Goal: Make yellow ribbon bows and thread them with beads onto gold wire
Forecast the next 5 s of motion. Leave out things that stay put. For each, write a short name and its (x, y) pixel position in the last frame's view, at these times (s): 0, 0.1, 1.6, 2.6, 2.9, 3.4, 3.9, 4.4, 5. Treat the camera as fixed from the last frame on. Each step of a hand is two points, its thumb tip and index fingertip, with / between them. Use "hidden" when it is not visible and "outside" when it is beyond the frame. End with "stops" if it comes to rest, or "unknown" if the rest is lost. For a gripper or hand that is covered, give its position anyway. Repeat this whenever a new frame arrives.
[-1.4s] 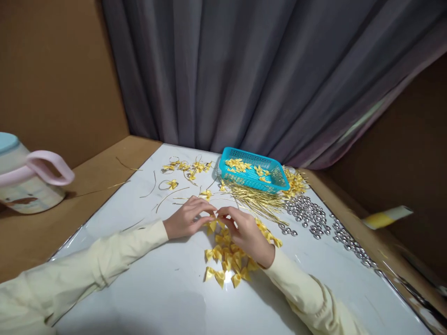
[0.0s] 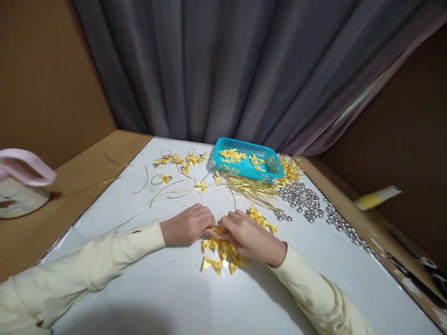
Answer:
yellow ribbon bow: hidden hidden (208, 219) (213, 223) (214, 223) (213, 224) (213, 225) (213, 227) (216, 228)
left hand: (215, 229)/(211, 230) (216, 231)/(210, 232) (203, 197)/(202, 203) (214, 224)/(210, 223) (213, 223)/(209, 223) (212, 226)/(211, 229) (212, 226)/(213, 229) (212, 230)/(203, 229) (212, 224)/(204, 228)
right hand: (223, 233)/(225, 237) (226, 232)/(227, 234) (222, 222)/(225, 219) (223, 223)/(219, 228) (226, 223)/(220, 229) (229, 228)/(220, 232) (226, 228)/(220, 233) (230, 231)/(221, 233) (227, 229)/(224, 229)

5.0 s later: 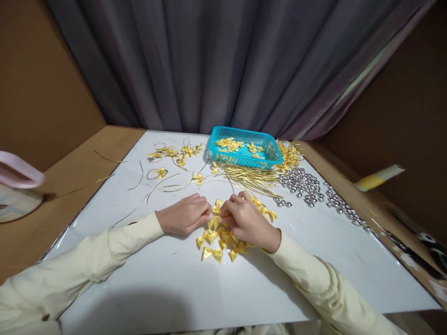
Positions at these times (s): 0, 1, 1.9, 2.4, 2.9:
yellow ribbon bow: (216, 219) (220, 221) (205, 218) stops
yellow ribbon bow: (198, 178) (198, 178) (198, 180) (203, 183) (209, 205)
left hand: (211, 216)/(203, 220) (213, 216)/(209, 221) (191, 179)/(194, 186) (199, 184)/(200, 181) (207, 199)/(203, 202)
right hand: (226, 219)/(223, 220) (225, 223)/(233, 221) (217, 185)/(217, 187) (209, 185)/(202, 185) (218, 201)/(216, 203)

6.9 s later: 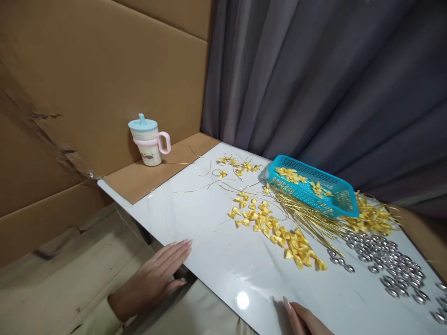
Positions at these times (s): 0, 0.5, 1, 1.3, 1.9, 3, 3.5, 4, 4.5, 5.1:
yellow ribbon bow: hidden hidden hidden hidden hidden (298, 259) (292, 265) (320, 297) (311, 291) (302, 277)
needle with gold thread: hidden hidden hidden (282, 299) outside outside (349, 311) (349, 301) (320, 287) (315, 289)
left hand: (183, 276)/(194, 248) (151, 258)/(181, 255) (246, 276)/(258, 280) (259, 299)/(271, 313) (275, 298)/(276, 314) (299, 257)/(294, 257) (290, 263)/(287, 261) (328, 301)/(316, 296) (306, 279)/(308, 275) (304, 275)/(300, 291)

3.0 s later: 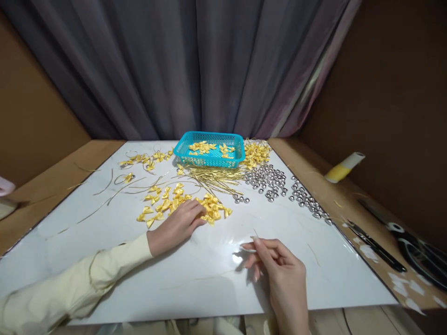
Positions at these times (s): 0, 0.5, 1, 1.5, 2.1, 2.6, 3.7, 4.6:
yellow ribbon bow: (207, 219) (201, 228) (194, 249) (203, 244) (201, 235) (198, 231) (199, 232) (202, 231)
needle with gold thread: (257, 238) (233, 237) (216, 236) (209, 235) (210, 239) (206, 241) (201, 242) (199, 241)
left hand: (206, 217)/(205, 219) (199, 228)/(196, 228) (197, 250)/(195, 250) (192, 239)/(206, 230) (200, 233)/(204, 247) (197, 227)/(187, 246) (199, 228)/(187, 247) (198, 231)/(196, 242)
right hand: (253, 239)/(249, 246) (234, 239)/(229, 243) (215, 243)/(217, 250) (211, 238)/(207, 244) (214, 246)/(206, 243) (211, 248)/(205, 251) (206, 254)/(197, 254) (205, 253)/(202, 252)

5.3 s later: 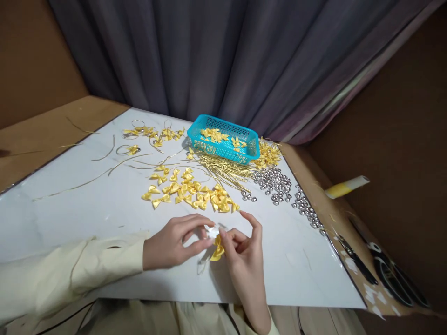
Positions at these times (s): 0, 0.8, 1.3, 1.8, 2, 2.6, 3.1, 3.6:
yellow ribbon bow: (218, 248) (212, 248) (210, 256) (205, 270) (204, 265) (210, 247) (209, 246) (208, 252)
needle with gold thread: (219, 230) (216, 233) (212, 240) (297, 242) (336, 252) (314, 245) (311, 252) (281, 251)
left hand: (213, 246)/(216, 230) (213, 243)/(205, 258) (217, 250)/(215, 266) (214, 269)/(205, 278) (212, 263)/(203, 274) (217, 239)/(212, 260) (215, 245)/(212, 251) (214, 250)/(210, 256)
right hand: (224, 228)/(237, 214) (224, 229)/(233, 217) (213, 235)/(226, 212) (300, 230)/(323, 220) (341, 254)/(369, 249) (319, 244)/(332, 231) (328, 240)/(322, 227) (298, 237)/(295, 225)

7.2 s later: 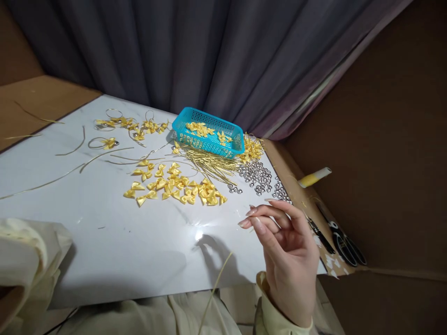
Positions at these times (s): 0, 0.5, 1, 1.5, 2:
needle with gold thread: (227, 261) (235, 229) (238, 211) stops
right hand: (258, 221)/(272, 205) (252, 202)/(260, 189) (255, 192)/(254, 188) (244, 195)/(245, 188) (244, 216)/(240, 198)

